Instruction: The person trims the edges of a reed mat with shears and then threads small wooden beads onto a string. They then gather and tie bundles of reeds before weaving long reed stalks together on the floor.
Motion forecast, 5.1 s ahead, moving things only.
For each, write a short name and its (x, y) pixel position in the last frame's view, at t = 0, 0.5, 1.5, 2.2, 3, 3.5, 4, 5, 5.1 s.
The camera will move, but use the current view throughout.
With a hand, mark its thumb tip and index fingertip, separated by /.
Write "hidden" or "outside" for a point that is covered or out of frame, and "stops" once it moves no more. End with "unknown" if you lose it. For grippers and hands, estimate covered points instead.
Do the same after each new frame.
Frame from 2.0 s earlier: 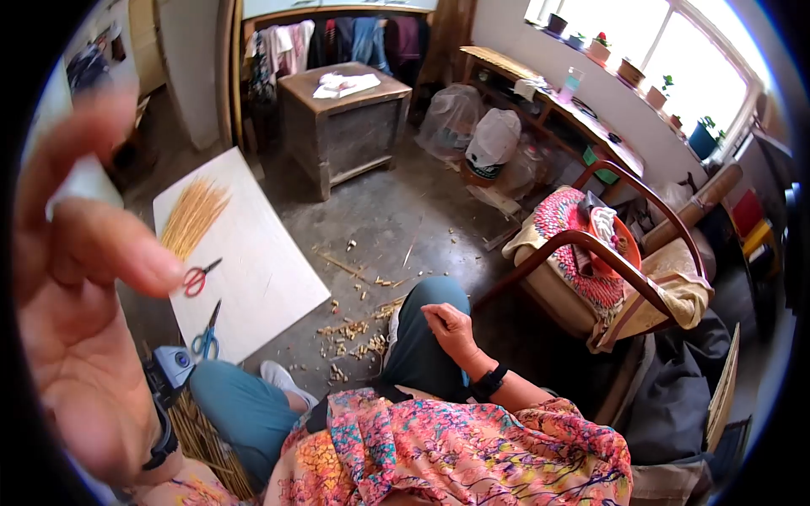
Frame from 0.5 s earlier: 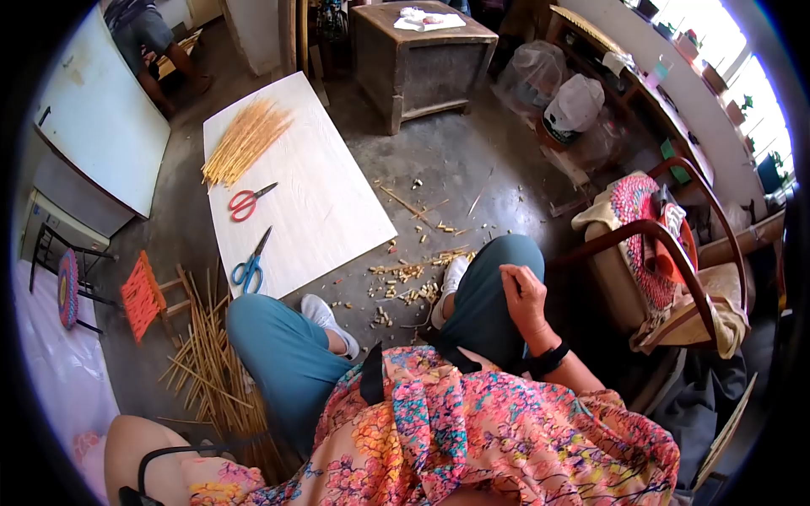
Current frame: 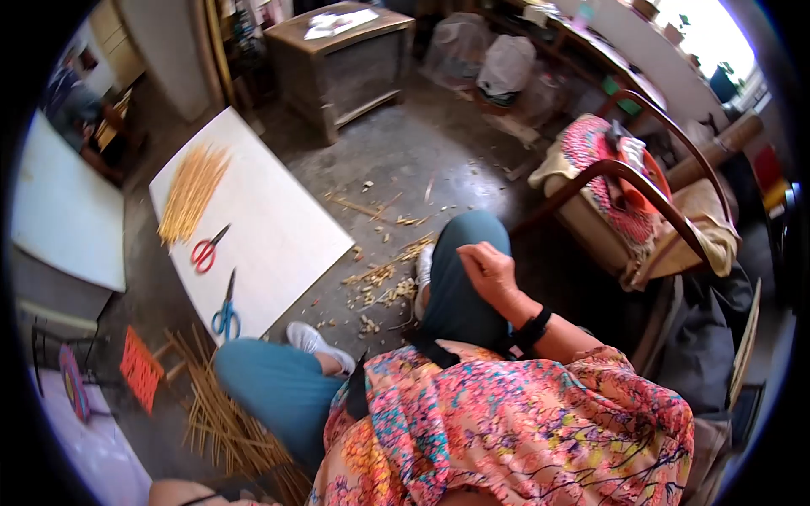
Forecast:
white low table: (247, 228) (247, 228) (223, 235) (246, 233) (237, 224) (262, 204) (274, 193) (270, 212) (270, 212)
right hand: (466, 252)/(466, 249) (477, 252)/(474, 250) (360, 266)/(362, 263) (350, 253)/(357, 248) (354, 237)/(356, 241) (384, 225)/(384, 229) (388, 213)/(388, 217) (405, 383)/(397, 388) (400, 375)/(402, 380)

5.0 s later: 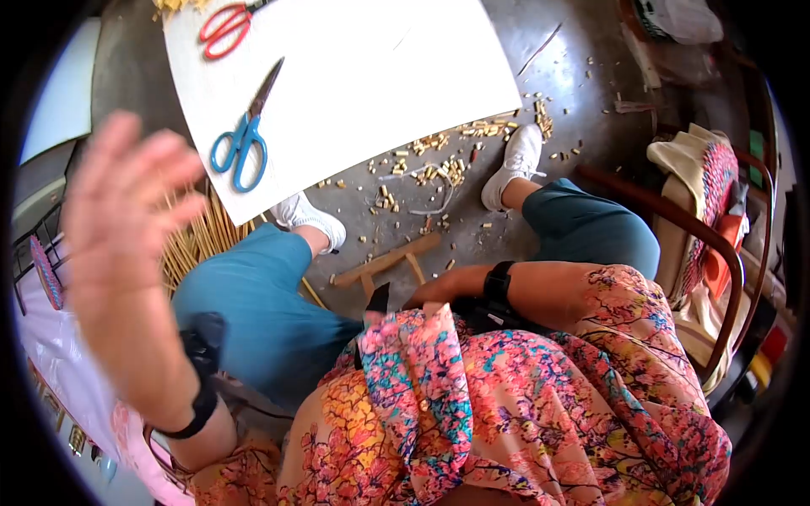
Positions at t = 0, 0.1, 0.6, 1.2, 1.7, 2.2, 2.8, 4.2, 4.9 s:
clear plastic syringe tube: hidden hidden hidden (263, 304) (263, 304) (259, 299) (229, 353) (432, 240) (486, 226)
thin white thread: hidden hidden hidden hidden (279, 300) hidden hidden (380, 148) (408, 133)
low wooden stool: (392, 266) (392, 270) (423, 262) (410, 244) (398, 230) stops
left hand: (128, 191)/(135, 124) (48, 133)/(74, 73) (144, 90)/(152, 69) (76, 394)/(61, 361) (283, 332)/(281, 329) (270, 290)/(271, 299) (235, 345)/(232, 342) (412, 204)/(427, 169) (481, 214)/(465, 168)
right hand: (418, 321)/(405, 315) (418, 314)/(415, 312) (446, 310)/(445, 307) (490, 273)/(473, 257) (547, 254)/(540, 234) (505, 258)/(503, 237) (438, 110)/(435, 88) (485, 220)/(419, 178) (507, 155)/(501, 171)

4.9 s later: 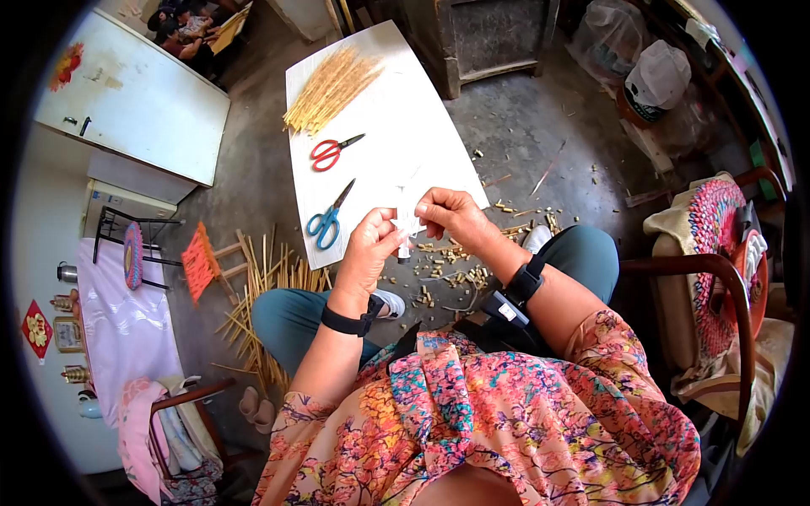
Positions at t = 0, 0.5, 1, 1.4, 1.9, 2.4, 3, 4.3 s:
clear plastic syringe tube: (404, 230) (399, 245) (365, 233) (365, 225) (398, 220) (390, 218) hidden (379, 201)
thin white thread: (413, 221) (437, 202) (435, 191) (450, 184) (413, 223) (422, 215) hidden hidden
left hand: (404, 227)/(402, 212) (394, 257)/(395, 241) (367, 231)/(366, 222) (368, 228)/(369, 215) (396, 225)/(401, 208) (392, 213)/(390, 207) (412, 177)/(408, 170) (414, 231)/(417, 238)
right hand: (418, 204)/(420, 214) (475, 153)/(472, 160) (501, 132)/(496, 138) (546, 123)/(539, 117) (417, 219)/(420, 215) (440, 191)/(439, 196) (422, 212)/(420, 218) (433, 237)/(433, 233)

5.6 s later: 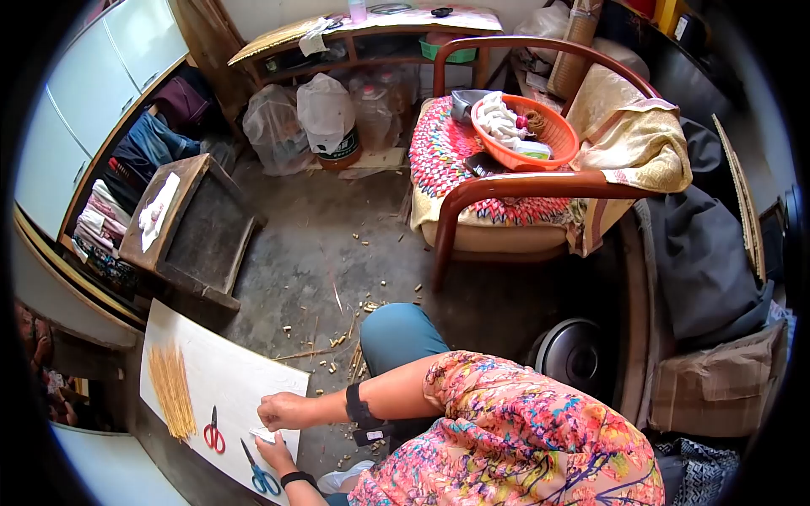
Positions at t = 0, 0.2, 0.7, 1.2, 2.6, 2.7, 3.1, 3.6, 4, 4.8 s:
clear plastic syringe tube: (263, 435) (261, 432) (258, 439) (257, 488) outside outside outside outside outside (266, 460)
thin white thread: hidden hidden (264, 422) (258, 494) outside outside outside (294, 499) (314, 483) (324, 424)
left hand: (277, 429)/(255, 427) (272, 427)/(259, 426) (252, 437)/(234, 431) outside/(229, 492) outside outside outside outside outside (242, 467)/(252, 468)
right hand: (272, 425)/(271, 419) (269, 425)/(269, 419) (261, 405)/(263, 403) (257, 489)/(255, 485) outside outside (287, 492)/(293, 490) (297, 474)/(307, 477) (328, 466)/(340, 466) (334, 409)/(344, 415)

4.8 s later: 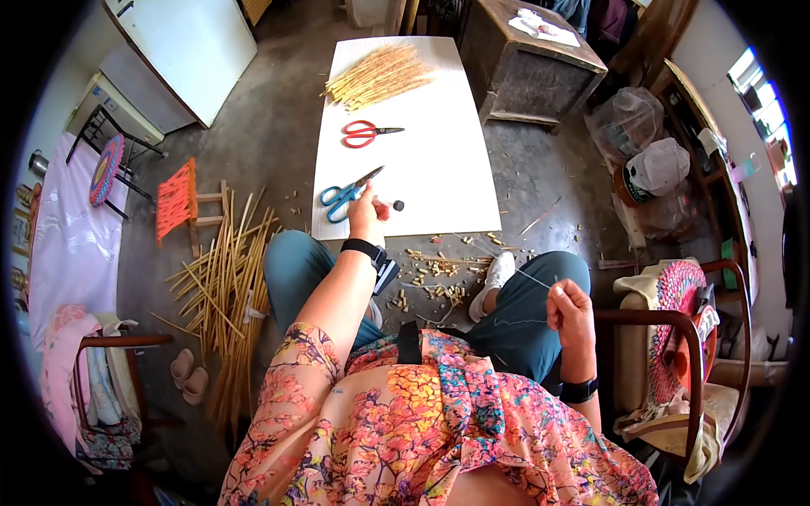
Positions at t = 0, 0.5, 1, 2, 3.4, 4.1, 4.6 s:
clear plastic syringe tube: (385, 204) (413, 204) (413, 189) stops
thin white thread: (529, 276) (530, 275) (468, 228) (473, 185) (437, 236) (451, 222) (447, 231)
left hand: (371, 178)/(375, 190) (392, 188)/(399, 195) (418, 195)/(422, 184) (446, 163)/(436, 164) (435, 235)/(443, 227) (415, 229)/(417, 230) (429, 225)/(432, 222)
right hand: (558, 284)/(555, 294) (562, 286)/(559, 295) (498, 229)/(494, 240) (502, 202)/(499, 210) (442, 236)/(445, 237) (487, 209)/(490, 212) (466, 231)/(462, 232)

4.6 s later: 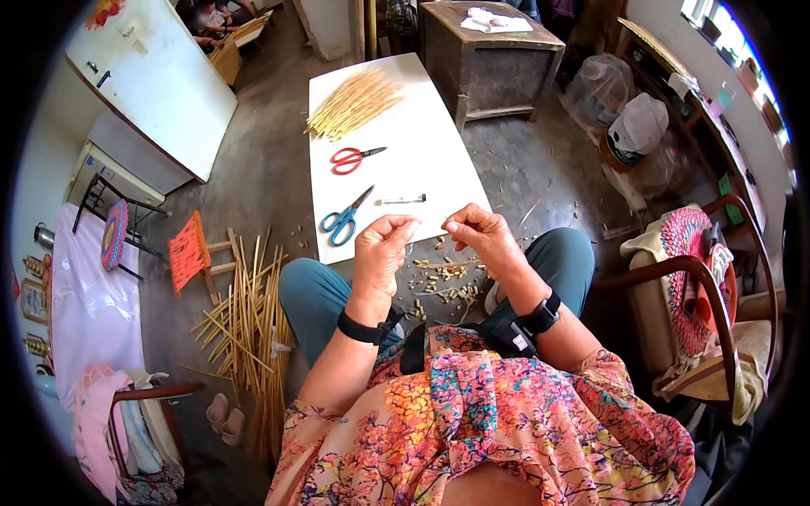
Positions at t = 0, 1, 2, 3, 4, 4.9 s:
thin white thread: (432, 225) (427, 225) (435, 169) (374, 215) (395, 178) (415, 181)
left hand: (414, 223)/(416, 220) (420, 233)/(425, 206) (393, 129)/(394, 131) (327, 215)/(331, 214) (361, 201)/(364, 200) (383, 164)/(383, 164)
right hand: (450, 222)/(447, 224) (437, 225)/(440, 224) (464, 198)/(468, 203) (416, 195)/(417, 190) (426, 128)/(427, 136) (433, 184)/(441, 184)

